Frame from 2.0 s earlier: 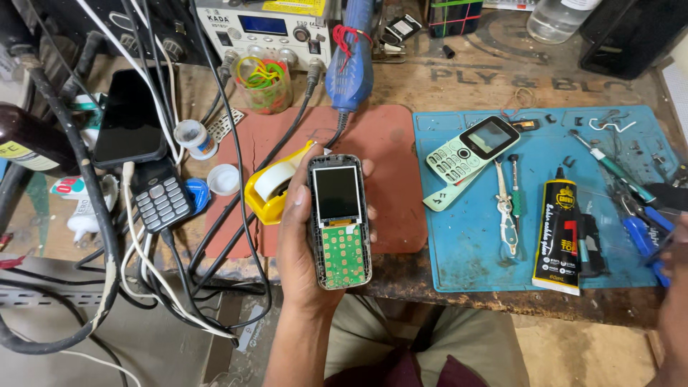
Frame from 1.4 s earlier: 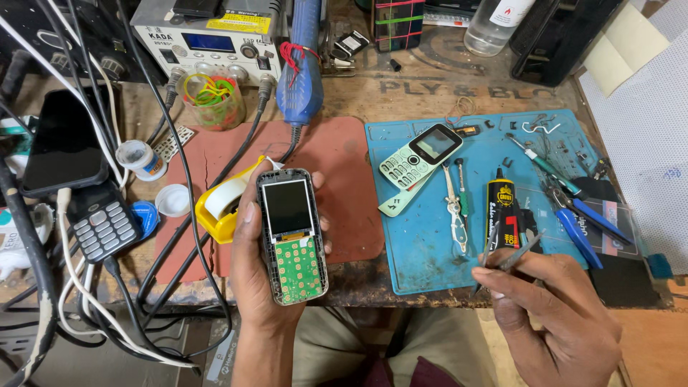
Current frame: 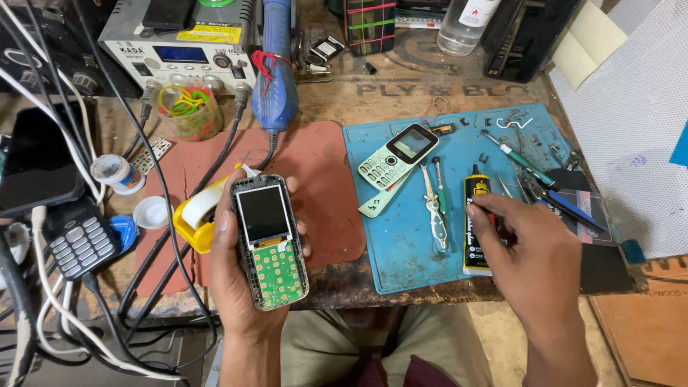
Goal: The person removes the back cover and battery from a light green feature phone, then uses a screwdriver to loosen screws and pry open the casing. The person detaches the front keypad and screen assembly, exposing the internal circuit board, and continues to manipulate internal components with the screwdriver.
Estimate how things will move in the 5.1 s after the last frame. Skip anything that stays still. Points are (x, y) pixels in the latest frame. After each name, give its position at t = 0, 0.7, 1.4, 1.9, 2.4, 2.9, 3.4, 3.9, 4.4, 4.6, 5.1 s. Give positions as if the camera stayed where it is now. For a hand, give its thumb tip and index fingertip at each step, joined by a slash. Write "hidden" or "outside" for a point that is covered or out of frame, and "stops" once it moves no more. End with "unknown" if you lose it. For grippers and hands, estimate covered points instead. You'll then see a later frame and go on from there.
opened black feature phone with screen and green circuit board: (269, 243) (283, 257) (326, 289) (334, 281) (326, 246) (325, 249) (328, 255) (320, 240) stops
precision screwdriver with green grip and black cap: (440, 191) (471, 169) (437, 288) (411, 291) (408, 236) (408, 208) (409, 205) (426, 251) (407, 278) (401, 282) (405, 266)
left hand: (219, 215)/(241, 167) (230, 237)/(261, 188) (270, 251)/(315, 223) (277, 253)/(324, 220) (272, 211)/(317, 184) (272, 205)/(322, 185) (277, 206)/(328, 188) (267, 199)/(311, 172) (261, 199)/(304, 169) stops
right hand: (474, 214)/(483, 200) (464, 181)/(481, 153) (398, 283)/(409, 267) (378, 279)/(387, 260) (375, 236)/(385, 211) (386, 215)/(387, 192) (394, 216)/(393, 198) (391, 253)/(403, 230) (374, 277)/(384, 260) (369, 279)/(381, 261) (379, 273)/(387, 256)

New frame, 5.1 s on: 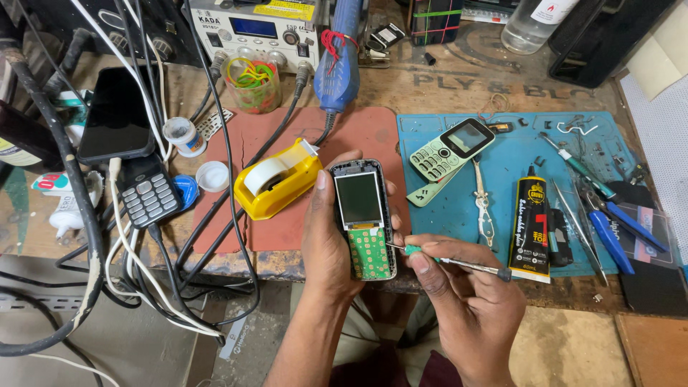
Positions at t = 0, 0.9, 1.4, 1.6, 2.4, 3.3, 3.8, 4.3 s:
opened black feature phone with screen and green circuit board: (363, 220) (362, 221) (347, 210) (364, 203) (378, 192) (389, 201) (399, 201) (391, 201)
precision screwdriver with green grip and black cap: (451, 260) (449, 254) (477, 260) (484, 257) (491, 251) (476, 203) (471, 197) (477, 206)
left hand: (316, 176)/(357, 154) (317, 175)/(358, 156) (295, 170)/(337, 140) (328, 171)/(337, 143) (353, 174)/(341, 141) (381, 191)/(369, 153) (395, 198)/(383, 161) (381, 190)/(366, 152)
right hand: (423, 264)/(433, 247) (427, 261)/(431, 244) (450, 259)/(461, 242) (458, 254)/(468, 239) (468, 246)/(474, 233) (411, 207)/(451, 213) (418, 207)/(446, 209) (413, 215)/(452, 218)

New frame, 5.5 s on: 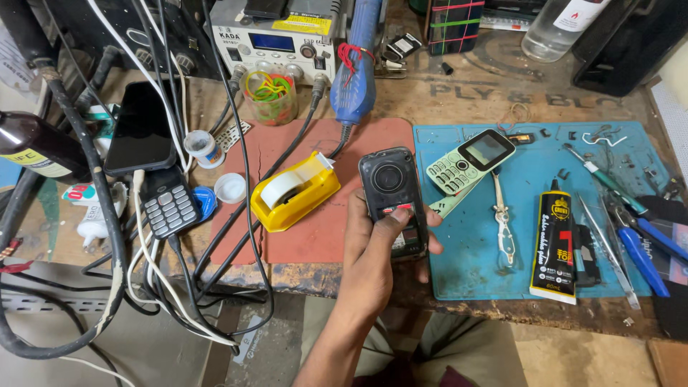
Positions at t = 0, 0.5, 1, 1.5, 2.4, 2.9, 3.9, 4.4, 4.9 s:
opened black feature phone with screen and green circuit board: (393, 204) (392, 213) (395, 200) (394, 204) (394, 199) (400, 196) (464, 198) (473, 267) (455, 291)
precision screwdriver with green grip and black cap: hidden hidden hidden (575, 331) (556, 320) (552, 316) (551, 314) (593, 297) (570, 304)
left hand: (397, 207)/(393, 188) (399, 221)/(400, 193) (407, 210)/(410, 198) (399, 214)/(408, 205) (409, 210)/(414, 198) (417, 216)/(417, 195) (436, 207)/(451, 164) (460, 313)/(448, 224) (482, 320)/(433, 221)

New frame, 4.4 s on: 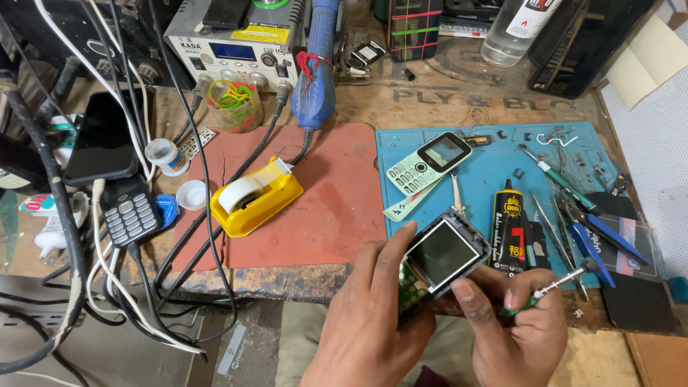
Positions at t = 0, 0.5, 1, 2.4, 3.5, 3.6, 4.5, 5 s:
opened black feature phone with screen and green circuit board: (432, 267) (414, 290) (409, 297) (402, 297) (398, 292) (398, 294) (391, 295) (397, 299)
precision screwdriver with green grip and black cap: (543, 291) (521, 299) (514, 326) (516, 328) (484, 335) (476, 341) (467, 346) (486, 344)
left hand: (420, 312)/(405, 225) (434, 317)/(392, 223) (433, 331)/(385, 227) (412, 337)/(392, 243) (432, 316)/(382, 229) (430, 318)/(378, 228) (423, 325)/(381, 235) (425, 334)/(387, 241)
right hand: (466, 289)/(508, 298) (453, 309)/(491, 309) (445, 327)/(483, 330) (434, 332)/(478, 325) (469, 339)/(476, 321) (454, 339)/(466, 322) (449, 346)/(455, 325) (457, 339)/(464, 319)

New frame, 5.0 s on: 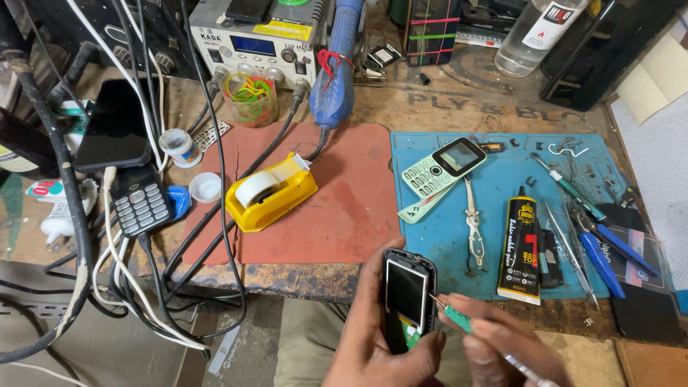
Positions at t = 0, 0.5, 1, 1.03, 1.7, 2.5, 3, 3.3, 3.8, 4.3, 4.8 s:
opened black feature phone with screen and green circuit board: (409, 302) (409, 310) (406, 315) (405, 315) (391, 291) (412, 282) (420, 283) (413, 293) (406, 299) (406, 306) (412, 323)
precision screwdriver with green grip and black cap: (498, 350) (509, 331) (495, 331) (495, 332) (521, 367) (497, 329) (513, 334) (517, 346) (511, 347) (519, 344) (508, 324)
left hand: (437, 338)/(399, 243) (437, 354)/(408, 248) (430, 364)/(415, 256) (429, 364)/(414, 256) (402, 308)/(378, 237) (402, 309)/(388, 250) (405, 316)/(396, 259) (400, 325)/(398, 249) (396, 337)/(385, 240) (404, 348)/(387, 246) (415, 373)/(406, 264)
right hand: (468, 345)/(476, 325) (489, 337)/(491, 317) (484, 341)/(482, 324) (482, 341)/(481, 324) (477, 338)/(505, 338) (423, 326)/(475, 322) (433, 324)/(492, 323) (434, 337)/(494, 330) (432, 337)/(491, 332) (441, 346)/(496, 331) (433, 365)/(492, 319)

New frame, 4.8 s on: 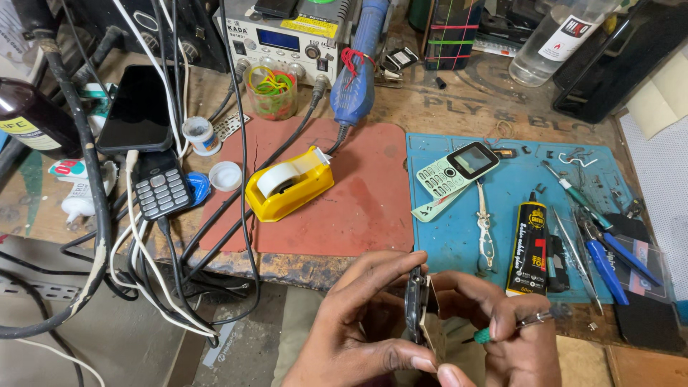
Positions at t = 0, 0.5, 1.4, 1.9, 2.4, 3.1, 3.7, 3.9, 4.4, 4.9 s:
opened black feature phone with screen and green circuit board: (423, 319) (418, 323) (416, 333) (415, 335) (421, 335) (424, 333) (432, 325) (423, 319) (341, 326) (357, 219)
precision screwdriver with green grip and black cap: (516, 325) (523, 318) (533, 335) (531, 337) (522, 332) (525, 330) (521, 296) (506, 294) (520, 378) (541, 334)
left hand: (426, 367)/(419, 262) (414, 355)/(417, 269) (409, 366)/(412, 278) (402, 363)/(414, 279) (416, 377)/(421, 286) (419, 373)/(421, 276) (453, 331)/(431, 246) (443, 320)/(425, 255) (311, 283)/(343, 239) (389, 219)/(377, 178)
right hand: (441, 362)/(500, 320) (436, 344)/(501, 315) (440, 364)/(509, 328) (438, 361)/(504, 327) (438, 367)/(503, 324) (437, 358)/(503, 325) (478, 322)/(501, 302) (464, 308)/(485, 301) (432, 385)/(481, 364) (468, 329)/(520, 332)

